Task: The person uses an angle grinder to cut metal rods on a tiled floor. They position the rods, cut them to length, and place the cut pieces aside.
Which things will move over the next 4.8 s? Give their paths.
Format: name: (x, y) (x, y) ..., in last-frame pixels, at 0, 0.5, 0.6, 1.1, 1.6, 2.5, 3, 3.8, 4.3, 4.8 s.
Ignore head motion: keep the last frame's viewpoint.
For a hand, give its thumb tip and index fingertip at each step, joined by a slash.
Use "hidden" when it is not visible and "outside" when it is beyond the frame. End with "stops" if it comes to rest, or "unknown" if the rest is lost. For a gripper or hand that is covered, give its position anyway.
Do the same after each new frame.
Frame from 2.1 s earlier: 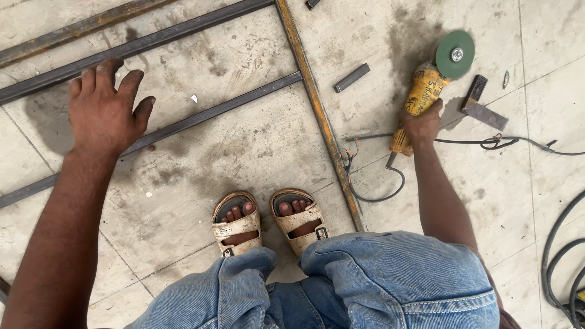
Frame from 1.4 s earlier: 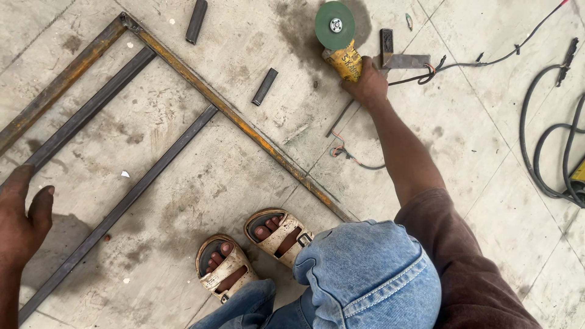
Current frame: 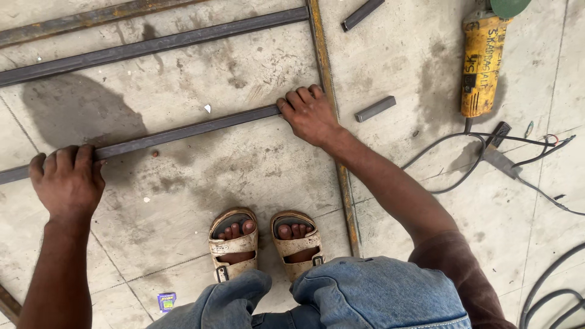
long dark grey square metal tube: (142, 143) outside outside outside (134, 23) (174, 228) (184, 220) (183, 223) (172, 139) (176, 161)
left hand: (91, 160)/(80, 153) (93, 25)/(84, 15) (100, 22)/(90, 13) (100, 32)/(84, 17) (98, 67)/(82, 55) (180, 222)/(171, 210) (148, 231)/(140, 225) (149, 235)/(141, 226) (148, 168)/(133, 155) (159, 169)/(152, 159)

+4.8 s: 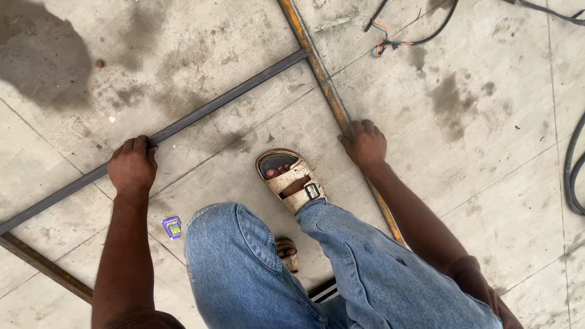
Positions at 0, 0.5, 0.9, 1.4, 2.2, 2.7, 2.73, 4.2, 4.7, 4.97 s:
long dark grey square metal tube: (163, 135) (163, 134) (167, 140) (193, 147) (180, 169) (182, 171) (184, 168) (197, 163) (200, 163) (210, 163)
left hand: (154, 147)/(144, 139) (157, 148)/(146, 144) (142, 168)/(119, 161) (176, 162)/(162, 157) (173, 179)/(158, 174) (166, 188)/(152, 186) (166, 188)/(153, 187) (158, 195)/(144, 190) (157, 197)/(144, 193) (165, 199)/(150, 195)
right hand: (340, 137)/(354, 124) (343, 135)/(353, 135) (347, 129)/(366, 109) (314, 97)/(321, 93) (307, 113)/(307, 102) (300, 115)/(299, 102) (300, 115)/(299, 103) (301, 110)/(291, 100) stops

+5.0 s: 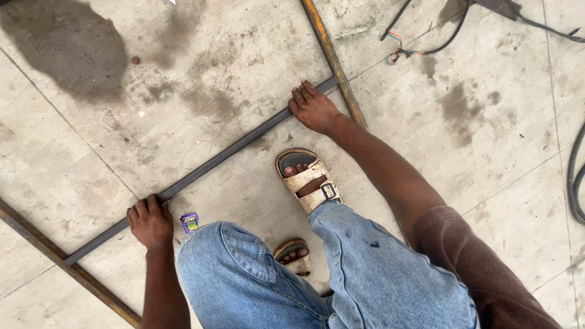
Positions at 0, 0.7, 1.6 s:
long dark grey square metal tube: (207, 167) (200, 169) (189, 144)
left hand: (162, 200)/(147, 196) (166, 198)/(154, 195) (109, 36)/(120, 34)
right hand: (300, 112)/(290, 99) (303, 118)/(298, 103) (376, 85)/(355, 89)

